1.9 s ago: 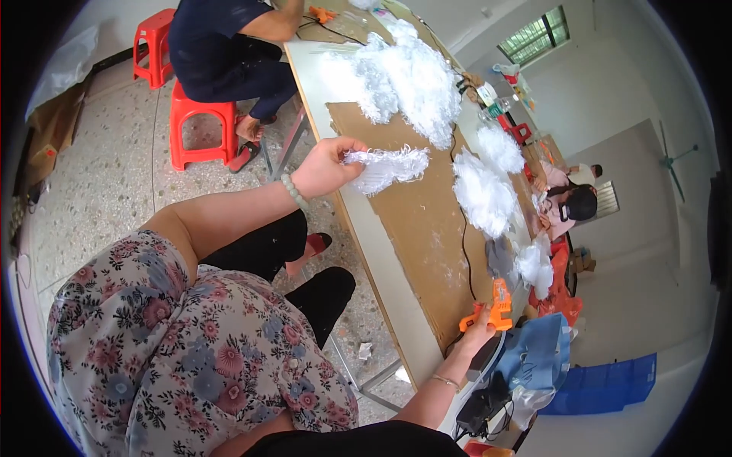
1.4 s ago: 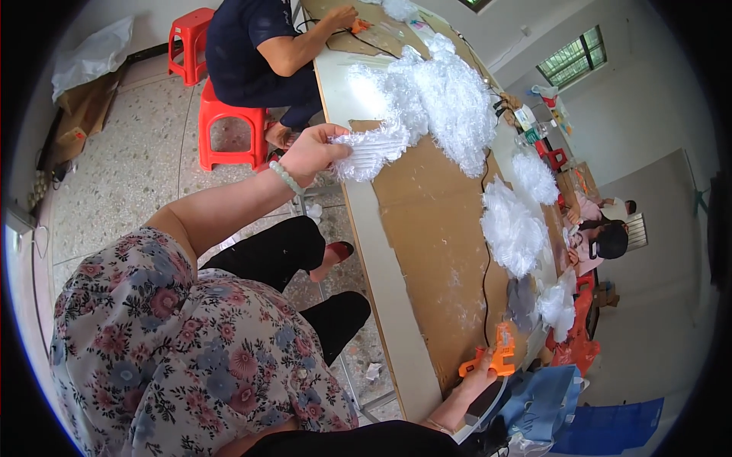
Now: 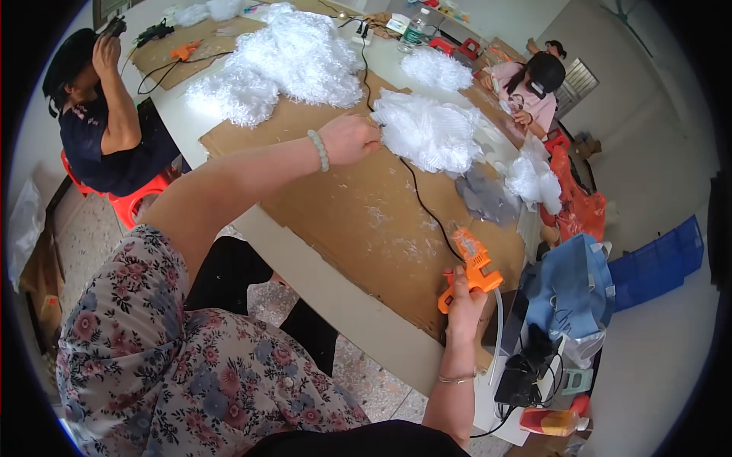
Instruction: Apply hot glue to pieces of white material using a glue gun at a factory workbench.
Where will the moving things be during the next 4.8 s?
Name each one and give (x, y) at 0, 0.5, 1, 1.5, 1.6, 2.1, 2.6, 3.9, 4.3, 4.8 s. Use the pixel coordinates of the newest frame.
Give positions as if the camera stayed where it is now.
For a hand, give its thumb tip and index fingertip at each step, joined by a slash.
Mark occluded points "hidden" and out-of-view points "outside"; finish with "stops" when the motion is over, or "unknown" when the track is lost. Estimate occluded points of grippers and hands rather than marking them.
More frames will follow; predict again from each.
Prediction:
orange hot glue gun: (474, 263) (474, 260) (484, 260) (480, 260) (478, 260) (474, 260) (470, 258) (471, 251) (437, 206) (433, 214)
white frayed fabric piece: hidden (431, 132) (433, 130) (298, 135) (322, 174) (360, 218) (370, 216) (380, 234) (379, 235) (352, 229)
left hand: (373, 148)/(370, 144) (428, 135)/(433, 132) (439, 97)/(435, 104) (331, 104)/(320, 116) (353, 153)/(342, 159) (376, 205)/(380, 193) (358, 209)/(378, 206) (359, 227)/(361, 202) (355, 230)/(356, 218) (335, 266)/(351, 263)
right hand: (459, 268)/(459, 265) (460, 264)/(455, 263) (473, 263)/(466, 261) (469, 261)/(463, 257) (468, 263)/(460, 261) (464, 266)/(457, 263) (460, 263)/(452, 263) (461, 259)/(451, 259) (423, 214)/(416, 212) (420, 218)/(413, 219)

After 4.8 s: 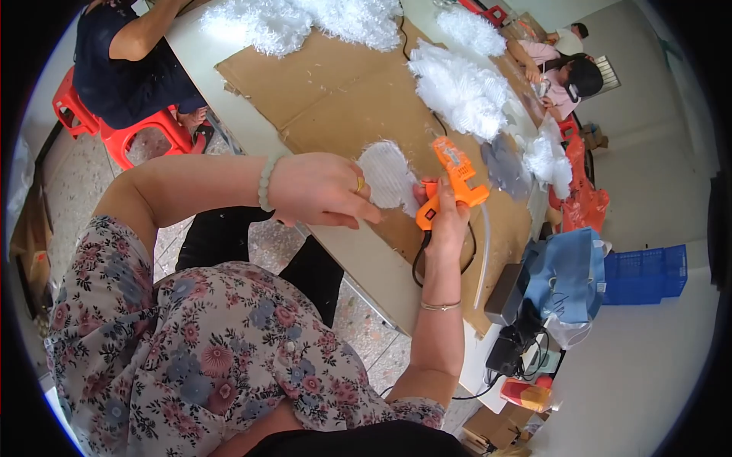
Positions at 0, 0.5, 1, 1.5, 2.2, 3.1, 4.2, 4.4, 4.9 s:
orange hot glue gun: (459, 176) (459, 177) (458, 175) (478, 182) (526, 238) (507, 241) (509, 242) stops
clear plastic cutout: hidden hidden hidden hidden hidden hidden (504, 164) (504, 173) (488, 153)
left hand: (352, 218)/(371, 217) (382, 173)/(377, 167) (375, 142)/(378, 139) (379, 127)/(392, 119) (466, 136)/(476, 139) (483, 157)/(483, 158) (488, 158)/(493, 159) (501, 160)/(502, 159) (484, 138)/(484, 133)
right hand: (445, 178)/(435, 177) (445, 184)/(433, 183) (445, 179)/(432, 179) (464, 180)/(453, 179) (520, 230)/(511, 225) (495, 237)/(485, 232) (499, 237)/(487, 234) (502, 237)/(493, 233) (501, 235)/(493, 231)

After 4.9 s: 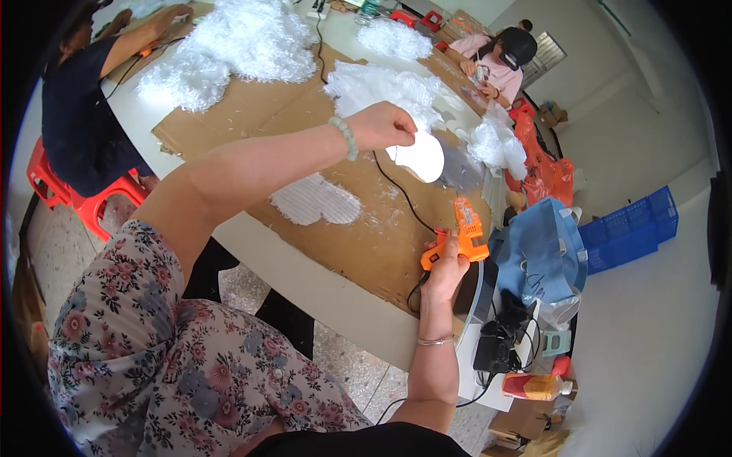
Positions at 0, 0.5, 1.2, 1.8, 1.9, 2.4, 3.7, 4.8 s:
clear plastic cutout: (417, 155) (266, 133) (271, 131) (328, 170) (318, 182) (314, 191) (316, 193) (322, 196)
left hand: (408, 143)/(410, 138) (261, 135)/(263, 116) (256, 142)/(260, 137) (314, 184)/(326, 151) (311, 183)/(322, 151) (289, 200)/(307, 185) (290, 209)/(300, 193) (288, 205)/(300, 201)

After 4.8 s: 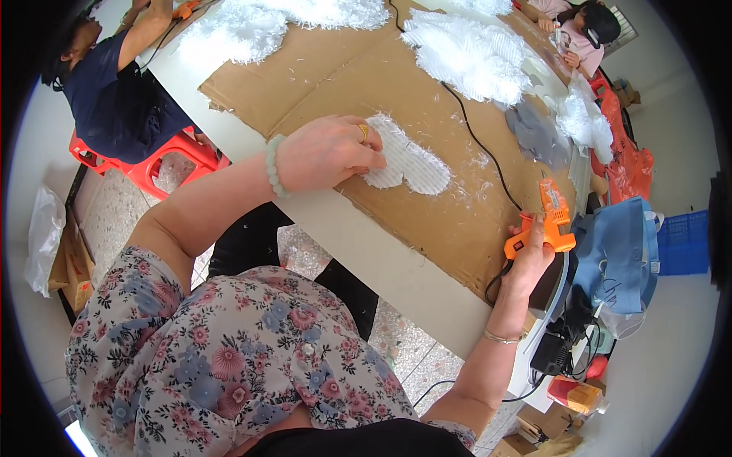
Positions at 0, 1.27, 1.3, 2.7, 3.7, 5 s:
orange hot glue gun: (555, 217) (536, 202) (530, 198) (483, 189) (478, 169) (455, 150)
left hand: (359, 167)/(375, 163) (370, 196)/(381, 176) (371, 196)/(381, 177) (380, 191)/(384, 179) (384, 189)/(383, 181) (383, 188)/(388, 179)
right hand: (539, 215)/(532, 213) (524, 212)/(517, 207) (517, 210)/(511, 205) (470, 209)/(476, 206) (467, 193)/(470, 188) (446, 170)/(455, 161)

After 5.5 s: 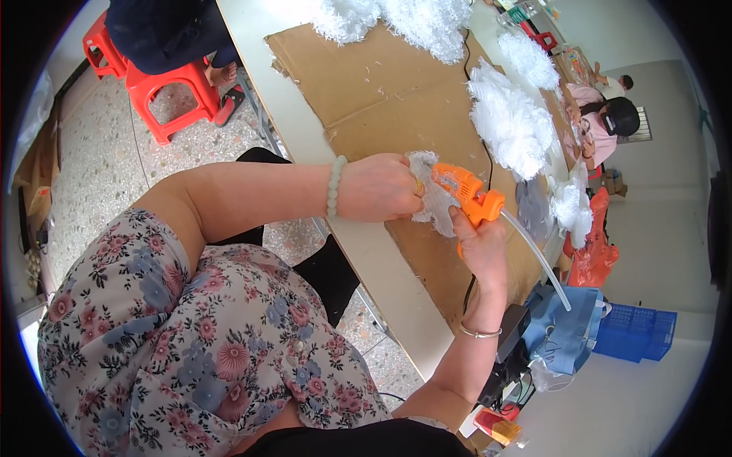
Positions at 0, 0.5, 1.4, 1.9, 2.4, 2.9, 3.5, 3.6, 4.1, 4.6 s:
orange hot glue gun: (469, 194) (473, 200) (484, 241) (490, 246) (503, 262) (492, 279) (488, 245) (474, 237) (475, 223) (471, 217)
right hand: (455, 211)/(461, 200) (458, 217)/(461, 214) (470, 254)/(472, 249) (475, 256)/(477, 256) (486, 268)/(486, 266) (475, 288)/(479, 284) (467, 254)/(472, 252) (460, 249)/(465, 246) (457, 233)/(457, 234) (451, 228)/(455, 228)

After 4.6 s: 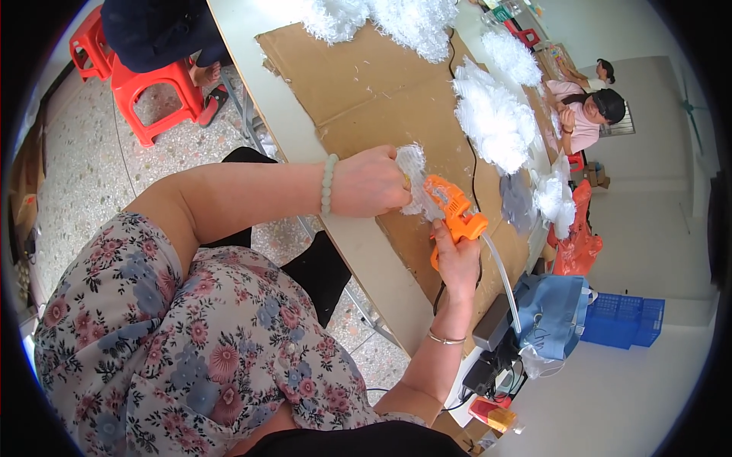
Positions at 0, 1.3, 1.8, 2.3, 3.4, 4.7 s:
orange hot glue gun: (456, 210) (459, 190) (453, 200) (443, 192) (447, 176) (460, 193)
right hand: (437, 221)/(441, 221) (436, 206)/(440, 205) (437, 211)/(439, 209) (427, 206)/(429, 209) (431, 193)/(434, 192) (446, 206)/(447, 206)

